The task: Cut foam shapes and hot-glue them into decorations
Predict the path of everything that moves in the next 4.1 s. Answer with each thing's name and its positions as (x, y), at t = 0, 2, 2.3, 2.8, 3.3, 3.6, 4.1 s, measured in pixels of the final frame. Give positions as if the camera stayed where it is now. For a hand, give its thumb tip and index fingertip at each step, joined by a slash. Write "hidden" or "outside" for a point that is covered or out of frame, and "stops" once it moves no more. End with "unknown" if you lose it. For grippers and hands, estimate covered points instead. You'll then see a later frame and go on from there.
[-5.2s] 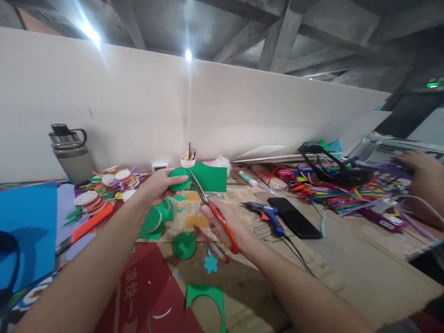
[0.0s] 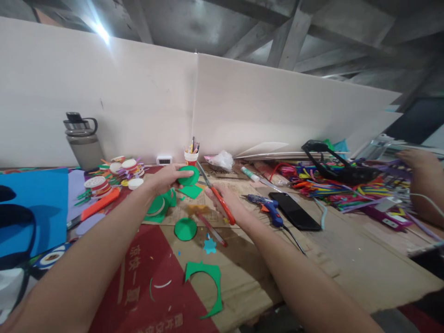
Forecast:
green foam sheet with scalloped edge: (191, 191) (191, 191) (191, 191) (192, 187) (192, 182) (190, 166) (188, 129)
green foam circle: (189, 176) (187, 239) stops
right hand: (203, 189)/(208, 196) (223, 200)/(221, 197) (221, 201)/(220, 198) (217, 192)/(216, 186) (218, 195)/(216, 188) (219, 194)/(219, 189) (222, 200)/(224, 193)

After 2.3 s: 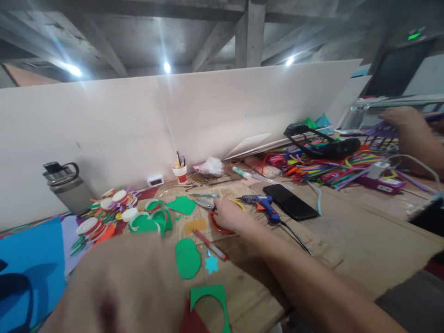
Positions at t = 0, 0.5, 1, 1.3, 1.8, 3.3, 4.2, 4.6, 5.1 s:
red-handled scissors: (214, 214) (210, 201) (210, 202) (213, 203) (212, 208) hidden (194, 216) stops
green foam sheet with scalloped edge: (182, 205) (186, 205) (185, 200) (178, 186) (163, 156) (132, 144) (152, 148) (153, 149) (142, 147)
right hand: (217, 213)/(217, 208) (211, 204)/(209, 198) (213, 207)/(211, 199) (214, 206)/(214, 200) (219, 211)/(219, 203) (172, 205)/(174, 198) (231, 227)/(232, 229) (236, 224)/(230, 226) (233, 234)/(232, 227)

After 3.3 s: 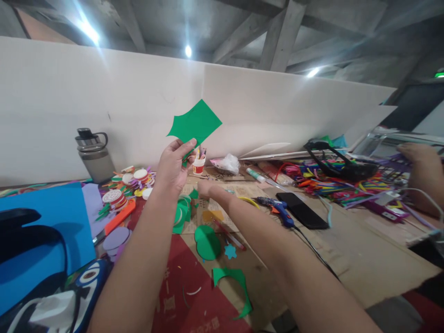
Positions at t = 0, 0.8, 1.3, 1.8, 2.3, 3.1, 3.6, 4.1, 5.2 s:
green foam sheet with scalloped edge: (196, 124) (213, 132) (213, 133) (205, 129) (191, 121) (184, 120) (206, 128) (198, 126) (227, 160)
small green foam offcut: hidden hidden hidden (246, 222) (246, 221) (271, 300) hidden hidden hidden
small green foam triangle: (194, 194) (194, 194) (194, 194) (194, 194) (194, 194) (194, 194) (195, 204) (195, 203) outside
left hand: (199, 140)/(185, 147) (214, 147)/(200, 149) (215, 147)/(202, 150) (207, 143)/(194, 146) (193, 138)/(178, 144) (186, 135)/(172, 139) (207, 143)/(192, 148) (201, 141)/(184, 148) (231, 169)/(217, 176)
right hand: (189, 190)/(190, 184) (251, 220)/(251, 223) (253, 218)/(246, 220) (249, 227)/(247, 221) (250, 225)/(245, 220) (276, 296)/(250, 271) (197, 208)/(197, 204) (198, 205)/(196, 207) (231, 169)/(227, 173)

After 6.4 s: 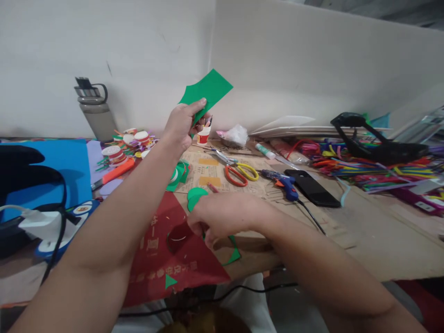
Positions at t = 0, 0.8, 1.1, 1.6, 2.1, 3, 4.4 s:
green foam sheet with scalloped edge: (207, 93) (209, 87) (212, 85) (212, 85) (208, 86) (223, 133) (210, 143)
green foam scrap with round hole: (234, 250) (221, 239) (226, 252) hidden hidden hidden hidden
left hand: (206, 94)/(200, 107) (207, 91)/(206, 104) (209, 91)/(207, 102) (210, 92)/(208, 104) (207, 91)/(205, 104) (227, 140)/(214, 146) (219, 148)/(211, 151)
right hand: (208, 242)/(204, 237) (214, 232)/(205, 231) (207, 252)/(207, 249) (181, 293)/(166, 280) (181, 258)/(182, 252) (234, 126)/(230, 132) (229, 168)/(229, 165)

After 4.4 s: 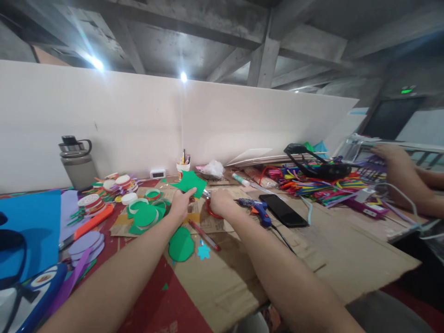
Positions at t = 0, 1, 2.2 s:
red-handled scissors: (211, 203) (201, 190) (199, 193)
green foam sheet with scalloped edge: (191, 183) (170, 161) (174, 163)
left hand: (199, 187)/(192, 189) (180, 163)/(175, 165) (185, 164)/(180, 171)
right hand: (211, 203)/(212, 200) (196, 195)/(195, 179) (190, 186)/(193, 189)

